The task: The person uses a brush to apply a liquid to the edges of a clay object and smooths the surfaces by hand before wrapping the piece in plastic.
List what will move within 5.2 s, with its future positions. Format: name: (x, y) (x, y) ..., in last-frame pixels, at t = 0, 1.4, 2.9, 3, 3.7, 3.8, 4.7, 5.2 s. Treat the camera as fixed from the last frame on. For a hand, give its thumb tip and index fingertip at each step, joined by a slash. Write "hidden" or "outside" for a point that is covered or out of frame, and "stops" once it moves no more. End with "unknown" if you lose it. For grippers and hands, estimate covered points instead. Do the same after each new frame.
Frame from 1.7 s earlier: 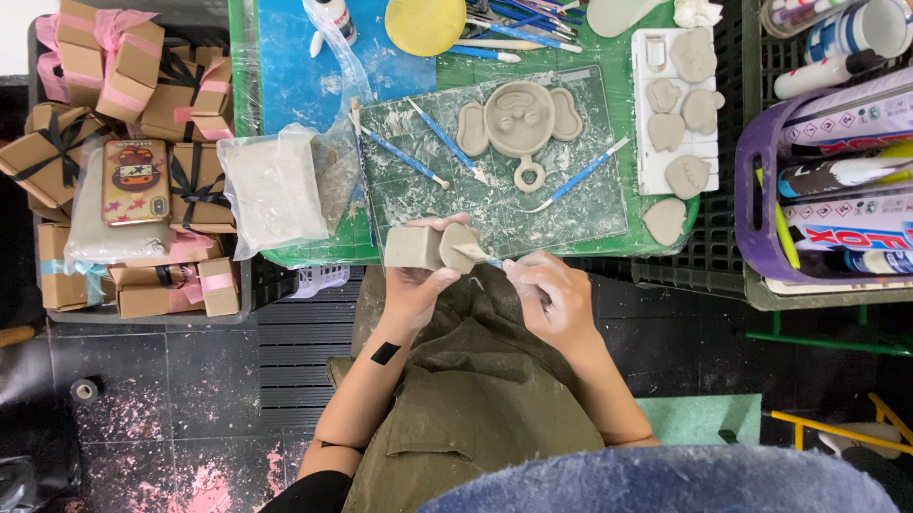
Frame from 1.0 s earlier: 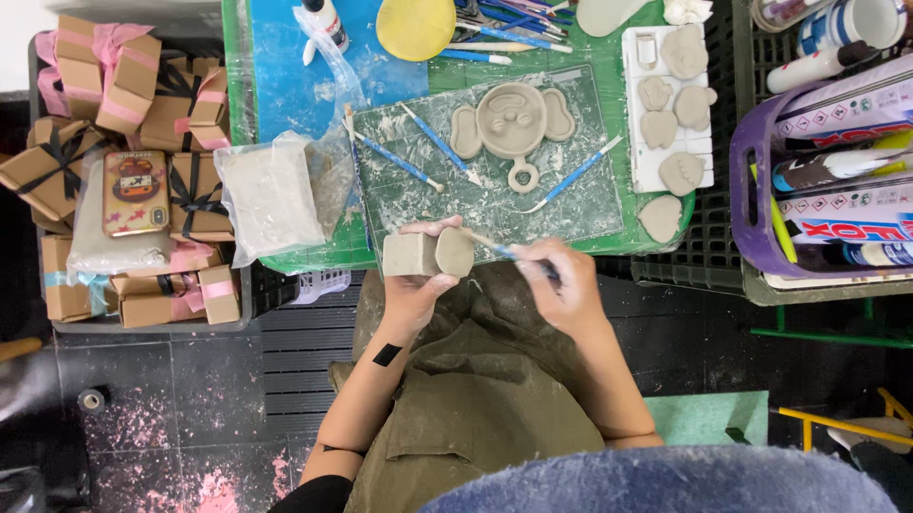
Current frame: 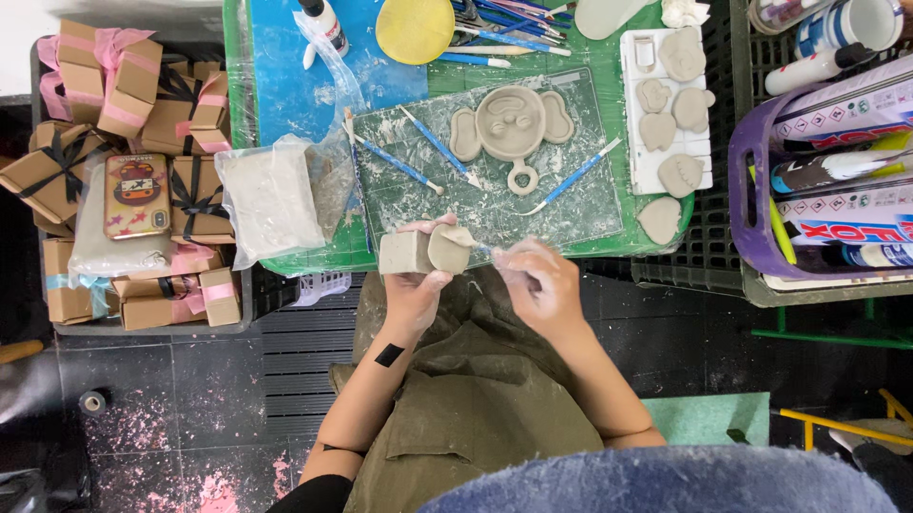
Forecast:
gray clay stand with round base: (424, 251) (429, 255) (368, 224) (377, 232) (409, 242) (409, 240) (436, 251) (438, 253)
blue sculpting tool with white spade tip: (495, 252) (527, 259) (465, 280) (484, 260) (481, 261) (493, 265) stops
left hand: (452, 274)/(429, 228) (458, 283)/(441, 233) (381, 236)/(370, 201) (383, 248)/(383, 209) (410, 262)/(420, 220) (405, 256)/(421, 218) (418, 256)/(454, 236) (425, 264)/(454, 239)
right hand: (497, 260)/(498, 259) (537, 264)/(539, 257) (476, 282)/(459, 279) (491, 268)/(478, 256) (496, 266)/(485, 259) (508, 268)/(497, 261) stops

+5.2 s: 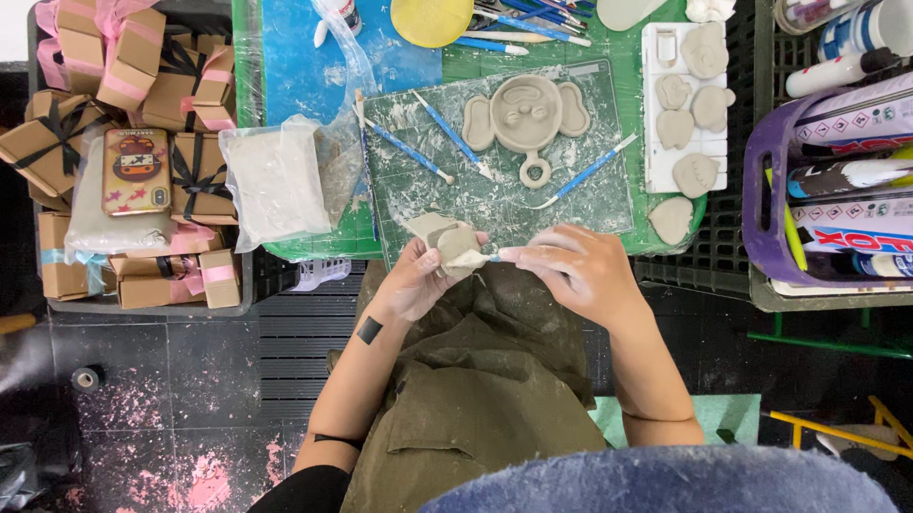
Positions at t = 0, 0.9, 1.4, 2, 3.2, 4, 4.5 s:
gray clay stand with round base: (447, 241) (470, 259) (463, 252) (464, 258) (416, 200) (411, 199) (406, 197)
blue sculpting tool with white spade tip: (506, 258) (519, 263) (529, 277) (523, 273) (495, 217) (494, 232) (500, 226)
left hand: (434, 252)/(462, 227) (458, 247)/(489, 261) (453, 235)/(482, 249) (453, 241)/(483, 258) (438, 218)/(428, 181) (442, 214)/(419, 177) (430, 212)/(409, 174)
right hand: (524, 262)/(510, 254) (546, 264)/(517, 258) (571, 278)/(522, 270) (560, 273)/(516, 266) (504, 225)/(494, 209) (501, 239)/(491, 223) (507, 235)/(500, 217)

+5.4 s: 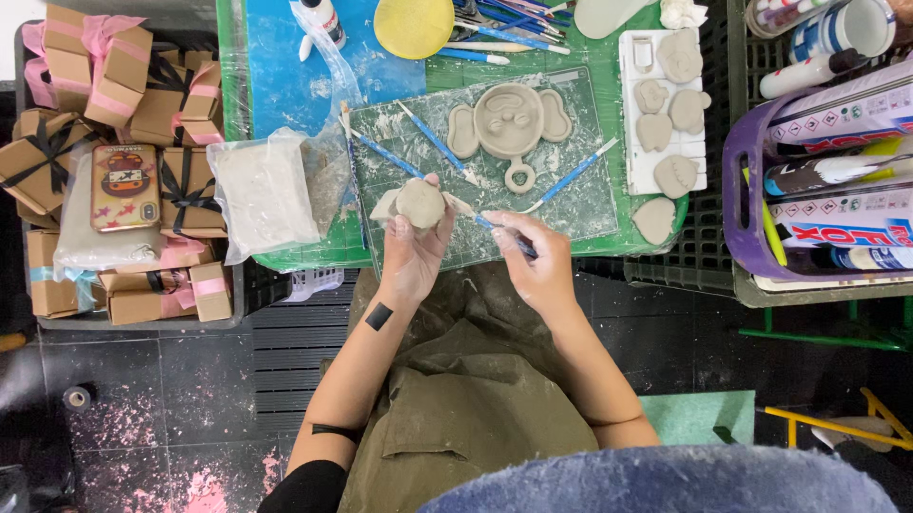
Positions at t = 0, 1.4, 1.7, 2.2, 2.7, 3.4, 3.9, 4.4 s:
gray clay stand with round base: (409, 204) (401, 194) (410, 205) (419, 219) (419, 221) (418, 218) (408, 211) (436, 220)
blue sculpting tool with white spade tip: (491, 225) (477, 228) (494, 221) (504, 220) (505, 226) (515, 232) (486, 255) (502, 235)
left hand: (402, 219)/(419, 180) (397, 210)/(403, 171) (418, 224)/(410, 182) (450, 242)/(427, 195) (450, 246)/(431, 198) (449, 243)/(427, 195) (427, 231)/(409, 186) (433, 241)/(449, 200)
right hand: (500, 234)/(492, 214) (481, 238)/(475, 218) (502, 232)/(500, 214) (516, 227)/(508, 208) (515, 234)/(506, 216) (528, 239)/(518, 223) (494, 263)/(489, 252) (513, 243)/(507, 233)

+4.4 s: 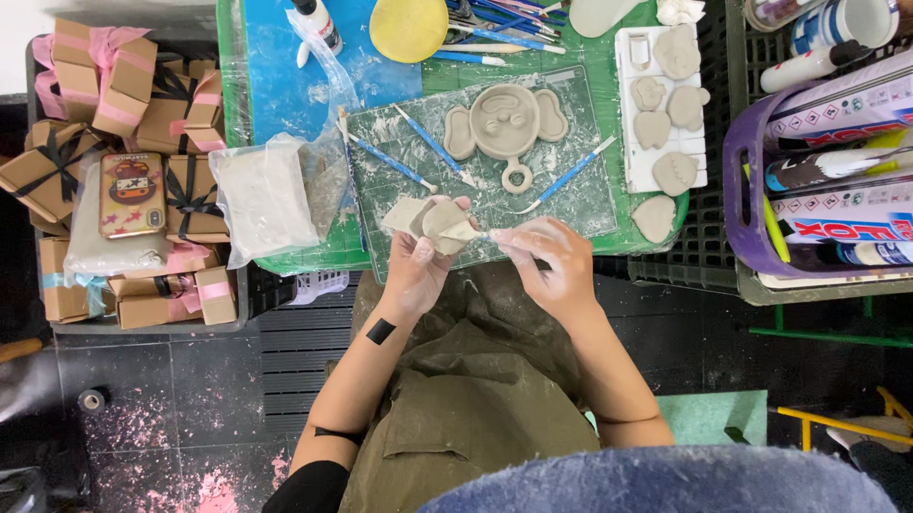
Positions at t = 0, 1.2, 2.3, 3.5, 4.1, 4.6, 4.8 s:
gray clay stand with round base: (429, 221) (425, 215) (413, 214) (401, 214) (420, 223) (420, 217) (403, 212)
blue sculpting tool with white spade tip: (495, 235) (491, 252) (490, 235) (483, 252) (496, 237) (493, 239) (508, 247)
left hand: (427, 242)/(443, 201) (417, 222)/(440, 192) (408, 231)/(429, 189) (424, 229)/(408, 189) (398, 229)/(432, 199) (403, 232)/(431, 193) (385, 224)/(415, 187)
right hand: (507, 243)/(499, 233) (503, 256)/(492, 248) (499, 243)/(490, 225) (493, 259)/(485, 249) (501, 243)/(496, 235) (499, 249)/(495, 239) (513, 250)/(499, 235)

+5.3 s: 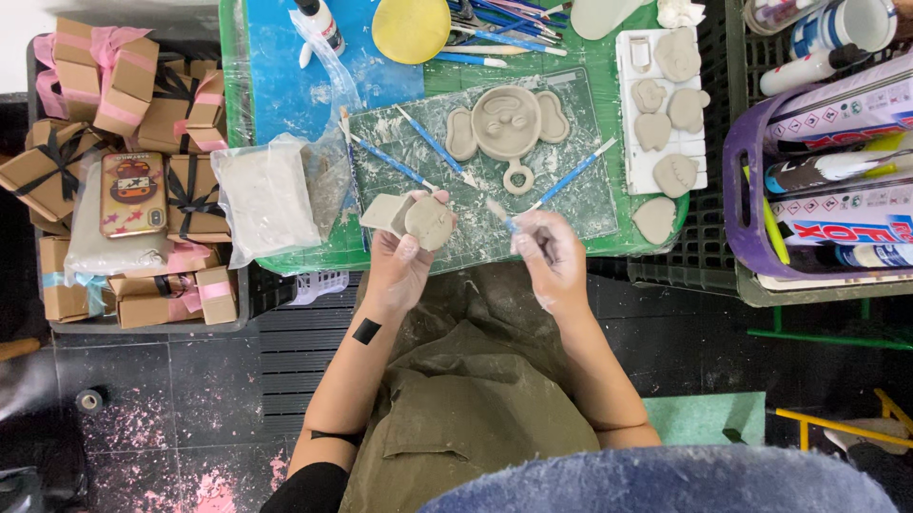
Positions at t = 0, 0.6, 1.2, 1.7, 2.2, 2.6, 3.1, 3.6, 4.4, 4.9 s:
gray clay stand with round base: (411, 219) (391, 196) (298, 63) (296, 76) stops
left hand: (411, 238)/(422, 194) (407, 217)/(381, 180) (317, 95)/(277, 78) (298, 127)/(277, 107) (296, 122)/(277, 104) (295, 119)/(277, 102) (286, 119)/(274, 89) (293, 120)/(278, 100) (286, 123)/(282, 95) (292, 103)/(283, 98)
right hand: (520, 239)/(520, 225) (513, 234)/(509, 219) (515, 239)/(510, 227) (515, 239)/(510, 226) (515, 237)/(510, 225) (508, 221)/(508, 209) (338, 138)/(336, 104) (316, 120)/(319, 85) (329, 119)/(327, 88) (301, 92)/(318, 84)

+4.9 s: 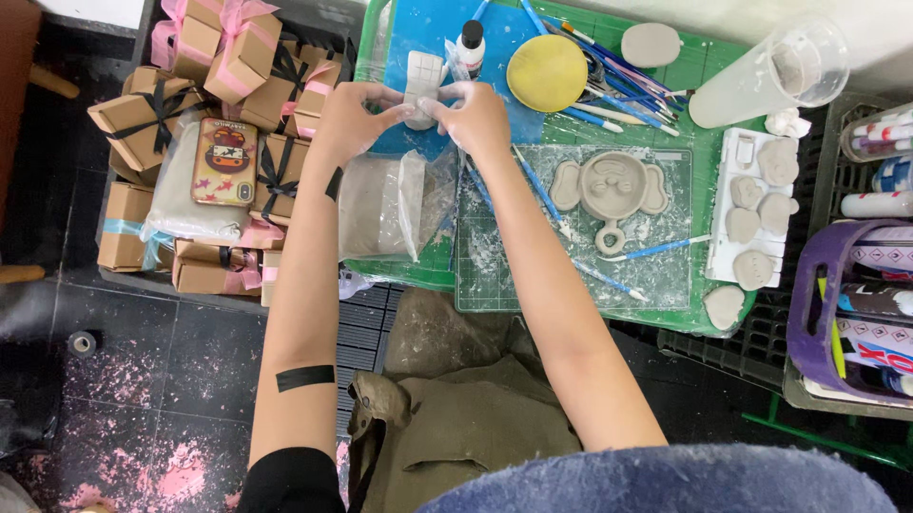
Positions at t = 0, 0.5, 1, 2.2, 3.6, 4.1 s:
gray clay stand with round base: (422, 88) (418, 91) (418, 88) (405, 94) (410, 90) (384, 69)
left hand: (409, 112)/(398, 103) (406, 118)/(394, 109) (404, 104)/(399, 104) (432, 130)/(392, 66) (418, 136)/(398, 81) (406, 120)/(391, 46)
right hand: (421, 104)/(434, 99) (421, 109)/(433, 105) (421, 104)/(428, 104) (471, 153)/(478, 144) (564, 314)/(556, 291) (560, 313)/(550, 290)

